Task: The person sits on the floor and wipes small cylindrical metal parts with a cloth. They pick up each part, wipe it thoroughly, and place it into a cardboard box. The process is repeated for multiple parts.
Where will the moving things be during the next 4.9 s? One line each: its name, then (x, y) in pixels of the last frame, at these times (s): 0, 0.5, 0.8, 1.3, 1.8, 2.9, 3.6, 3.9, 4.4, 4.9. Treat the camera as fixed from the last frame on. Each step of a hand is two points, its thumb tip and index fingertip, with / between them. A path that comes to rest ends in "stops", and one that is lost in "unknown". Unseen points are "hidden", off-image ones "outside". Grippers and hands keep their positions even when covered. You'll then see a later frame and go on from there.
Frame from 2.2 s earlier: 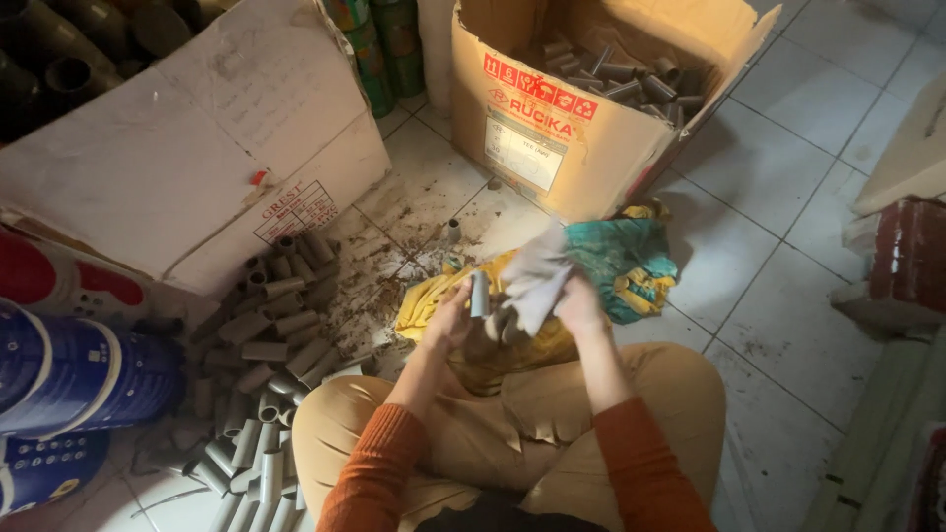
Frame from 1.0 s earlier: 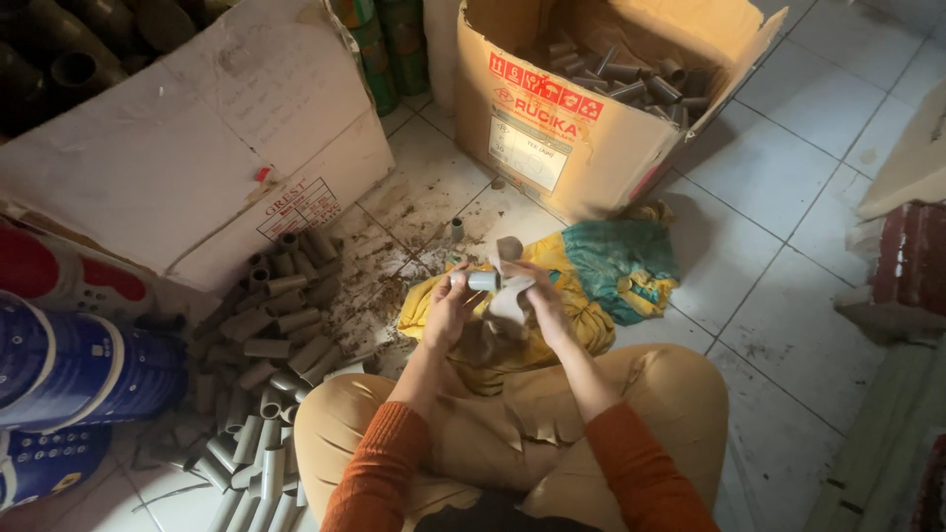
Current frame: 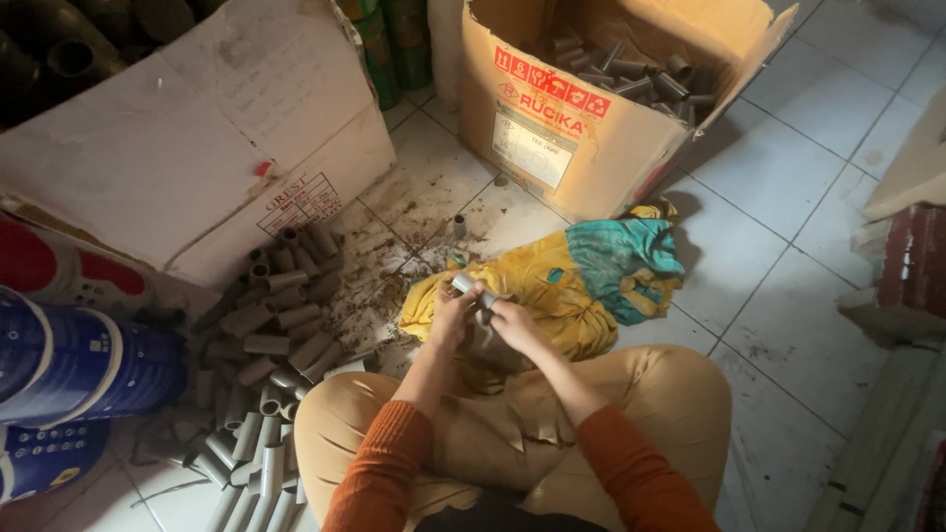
short gray pipe fitting: (471, 288) (468, 287) (465, 286) (458, 280) hidden (507, 301) (501, 294) (498, 291) (493, 286) (472, 278)
small gray cloth: (486, 328) (490, 299) (485, 315) (509, 320) (499, 309) (525, 310) (516, 336) (504, 326) (503, 316) (513, 328)
left hand: (483, 280)/(464, 272) (485, 281)/(477, 266) (480, 279)/(471, 266) (463, 274)/(457, 267) (481, 282)/(480, 286) (496, 283)/(512, 297) (504, 305)/(496, 295) (475, 280)/(473, 278) (506, 280)/(498, 276) (457, 265)/(474, 275)
right hand: (491, 317)/(488, 311) (497, 302)/(498, 266) (488, 325)/(487, 311) (500, 300)/(501, 294) (491, 293)/(496, 305) (515, 274)/(512, 276) (502, 302)/(495, 304) (499, 299)/(498, 290) (501, 296)/(501, 273) (522, 302)/(520, 273)

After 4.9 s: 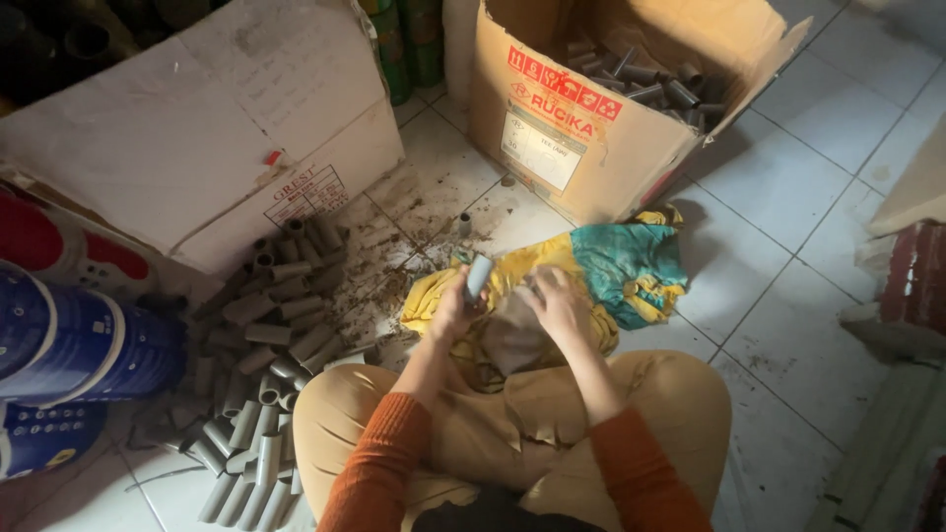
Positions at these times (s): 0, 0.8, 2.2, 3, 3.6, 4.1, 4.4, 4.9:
short gray pipe fitting: (477, 276) (631, 59) hidden hidden hidden hidden hidden hidden
short gray pipe fitting: hidden hidden (355, 239) (422, 292) (414, 283) (422, 275) (437, 289) (442, 296)
yellow and teal cloth: (566, 288) (566, 288) (548, 294) (555, 306) (560, 291) (551, 296) stops
left hand: (464, 262)/(480, 274) (472, 270)/(474, 270) (375, 237)/(361, 236) (410, 279)/(400, 285) (397, 273)/(393, 282) (404, 264)/(405, 273) (442, 272)/(436, 276) (431, 271)/(428, 270)
right hand: (527, 303)/(526, 274) (639, 97)/(664, 51) (461, 318)/(459, 307) (502, 338)/(499, 334) (473, 261)/(472, 264) (469, 246)/(474, 247) (470, 329)/(456, 317) (458, 310)/(445, 289)

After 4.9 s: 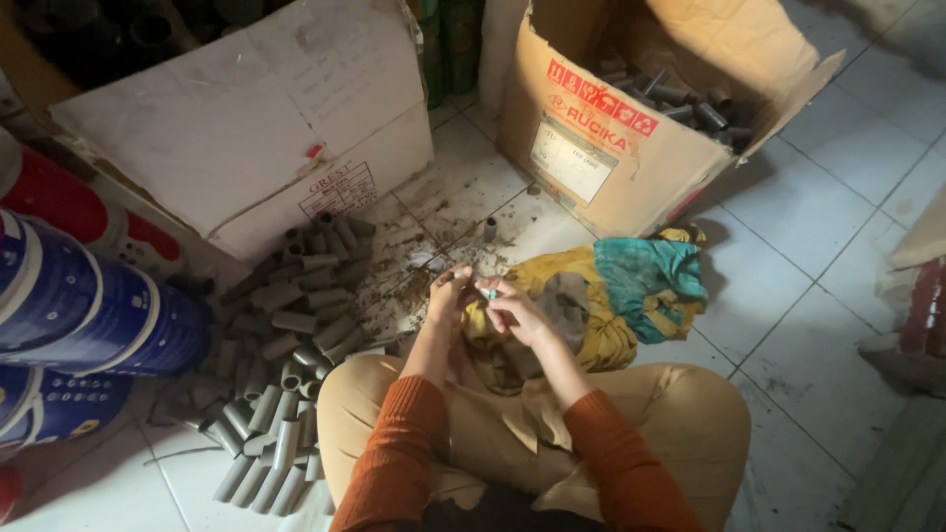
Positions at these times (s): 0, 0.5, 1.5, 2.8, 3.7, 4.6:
short gray pipe fitting: (470, 291) (475, 292) (487, 293) (481, 265) (452, 267) (500, 299)
small gray cloth: (562, 306) (562, 306) (562, 306) (562, 306) (547, 330) (543, 327)
left hand: (462, 266)/(458, 265) (465, 264)/(472, 282) (488, 279)/(488, 282) (481, 266)/(474, 253) (467, 260)/(458, 267) (521, 307)/(505, 292)
right hand: (492, 303)/(480, 282) (477, 295)/(467, 280) (497, 331)/(478, 314) (487, 272)/(494, 243) (568, 302)/(571, 297) (559, 301)/(557, 290)

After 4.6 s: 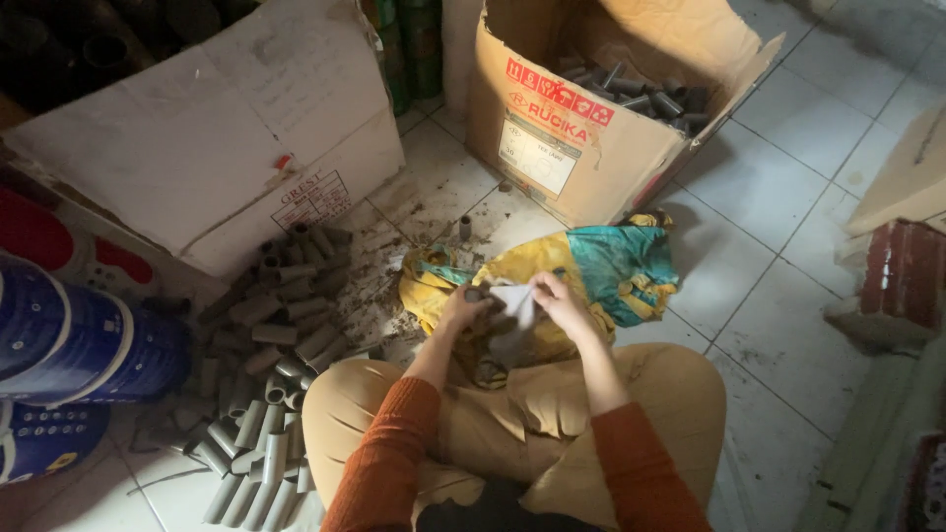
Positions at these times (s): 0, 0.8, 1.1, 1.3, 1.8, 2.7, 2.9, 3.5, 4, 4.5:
short gray pipe fitting: (475, 297) (474, 278) (462, 288) (467, 299) (466, 275) (478, 286) (482, 288) hidden hidden hidden
small gray cloth: (513, 318) (505, 314) (493, 319) (482, 313) (482, 306) (509, 324) (512, 332) (483, 293) (480, 305) (504, 308)
left hand: (495, 303)/(479, 289) (493, 282)/(483, 264) (460, 269)/(463, 273) (461, 274)/(456, 280) (470, 270)/(461, 263) (502, 294)/(489, 290) (509, 292)/(491, 281) (479, 285)/(487, 286) (467, 272)/(467, 294) (479, 284)/(478, 296)
right hand: (530, 292)/(528, 282) (514, 314)/(514, 304) (494, 299)/(494, 289) (489, 325)/(480, 311) (489, 309)/(482, 302) (497, 290)/(491, 298) (504, 276)/(501, 284) (480, 296)/(485, 270) (474, 311)/(482, 287) (495, 286)/(500, 286)

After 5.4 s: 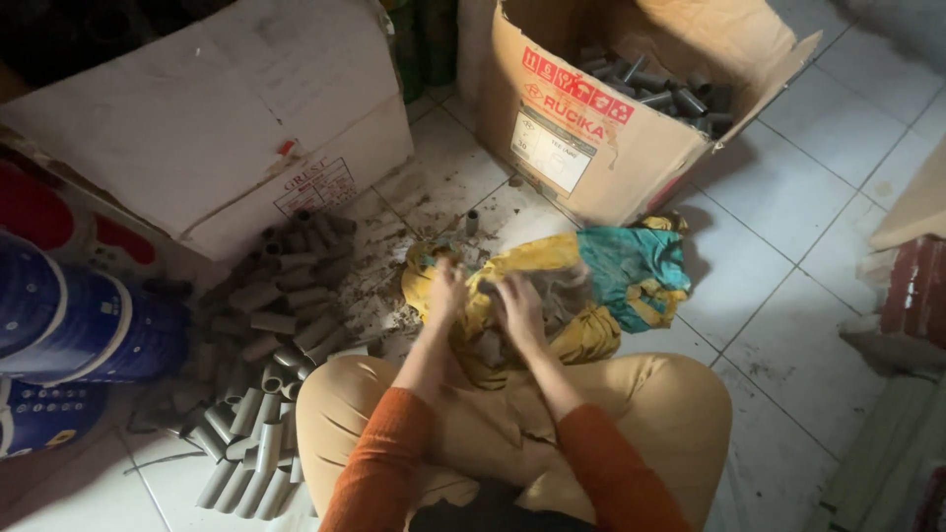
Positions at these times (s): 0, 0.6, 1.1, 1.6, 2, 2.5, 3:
short gray pipe fitting: (489, 288) (648, 54) hidden hidden hidden hidden hidden
short gray pipe fitting: hidden hidden hidden (359, 208) (434, 255) (450, 272) (432, 254)
left hand: (460, 263)/(458, 261) (294, 247)/(294, 238) (345, 230)/(350, 221) (369, 213)/(358, 209) (437, 239)/(434, 248) (444, 258)/(444, 255) (417, 245)/(413, 250)
right hand: (495, 302)/(491, 290) (649, 92)/(694, 34) (502, 274)/(500, 263) (437, 270)/(441, 247) (459, 242)/(466, 237) (468, 239)/(485, 234) (488, 259)/(492, 264)

